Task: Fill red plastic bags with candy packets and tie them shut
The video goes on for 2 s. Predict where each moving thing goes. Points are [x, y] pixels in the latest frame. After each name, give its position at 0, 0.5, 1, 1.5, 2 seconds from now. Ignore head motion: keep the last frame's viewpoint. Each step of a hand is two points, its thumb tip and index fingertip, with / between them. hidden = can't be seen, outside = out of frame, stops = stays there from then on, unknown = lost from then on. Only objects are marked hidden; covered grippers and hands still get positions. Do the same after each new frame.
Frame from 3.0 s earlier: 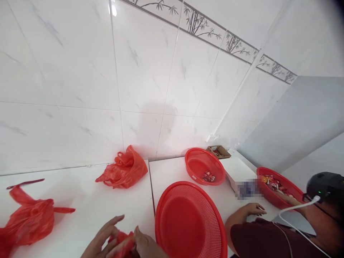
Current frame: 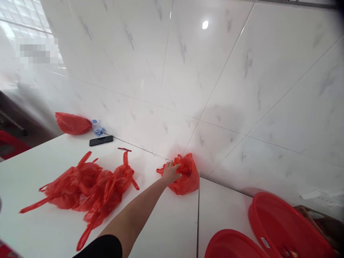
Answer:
red plastic bag: hidden [180, 159] [162, 232] [147, 237] [167, 236]
left hand: [181, 176]/[180, 165] [180, 155]/[178, 151] [165, 204]/[162, 199] [150, 205]/[148, 201] [140, 203]/[141, 190]

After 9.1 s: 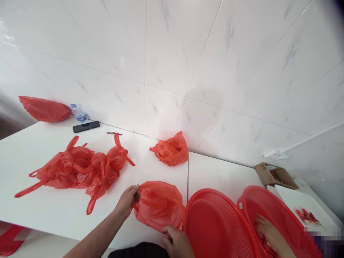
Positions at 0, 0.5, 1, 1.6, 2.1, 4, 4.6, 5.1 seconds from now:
red plastic bag: [159, 205] [153, 194] [159, 195] [163, 192] [178, 188] [176, 191] [175, 188] [174, 187]
red perforated plastic basket: [274, 224] [274, 224] [274, 224] outside [257, 252] stops
large handful of candy packets: [261, 196] [261, 196] [261, 196] [261, 196] [214, 220] [181, 191] [177, 190] [173, 190]
small handful of candy packets: hidden hidden hidden hidden hidden [216, 227] [209, 213] [204, 203]
left hand: [141, 184]/[137, 191] [133, 182]/[132, 184] [139, 191]/[139, 192] [147, 192]/[148, 189] [159, 189]/[163, 186] [161, 192]/[163, 189] [161, 191]/[161, 189] [158, 192]/[157, 189]
right hand: [165, 243]/[157, 235] [252, 221]/[236, 202] [204, 257]/[197, 239] outside/[208, 237] [210, 226]/[218, 213] [196, 197]/[200, 190] unknown

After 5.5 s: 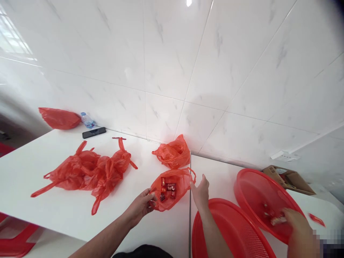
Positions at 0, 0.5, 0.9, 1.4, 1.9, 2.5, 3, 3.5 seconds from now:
red plastic bag: [171, 188] [167, 185] [167, 202] [167, 226] [163, 223] [166, 223] [167, 220] [141, 188]
left hand: [156, 194]/[156, 193] [149, 170]/[148, 156] [151, 182]/[158, 169] [165, 210]/[172, 203] [161, 206]/[162, 206] [156, 214]/[158, 213] [155, 231]/[158, 205] [123, 193]/[131, 190]
right hand: [192, 181]/[202, 175] [202, 179]/[201, 179] [199, 188]/[196, 197] [166, 201]/[166, 215] [173, 208]/[165, 211] [175, 204]/[171, 199] [191, 200]/[192, 195] unknown

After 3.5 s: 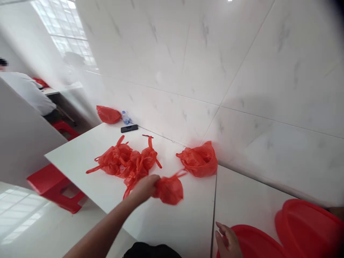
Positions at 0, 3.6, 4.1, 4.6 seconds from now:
red plastic bag: [170, 189] [130, 165] stops
red plastic bag: hidden [212, 198] [216, 231] [203, 230]
left hand: [153, 189]/[159, 188] [206, 207]/[206, 212] [186, 210]/[190, 209] [201, 218]/[203, 217]

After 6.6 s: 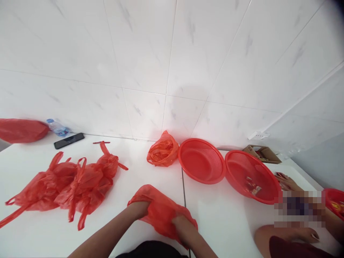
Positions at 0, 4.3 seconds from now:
red plastic bag: [162, 211] [154, 200]
left hand: [155, 210]/[156, 203] [142, 189]/[137, 193]
right hand: [173, 220]/[169, 219] [195, 213]/[192, 202]

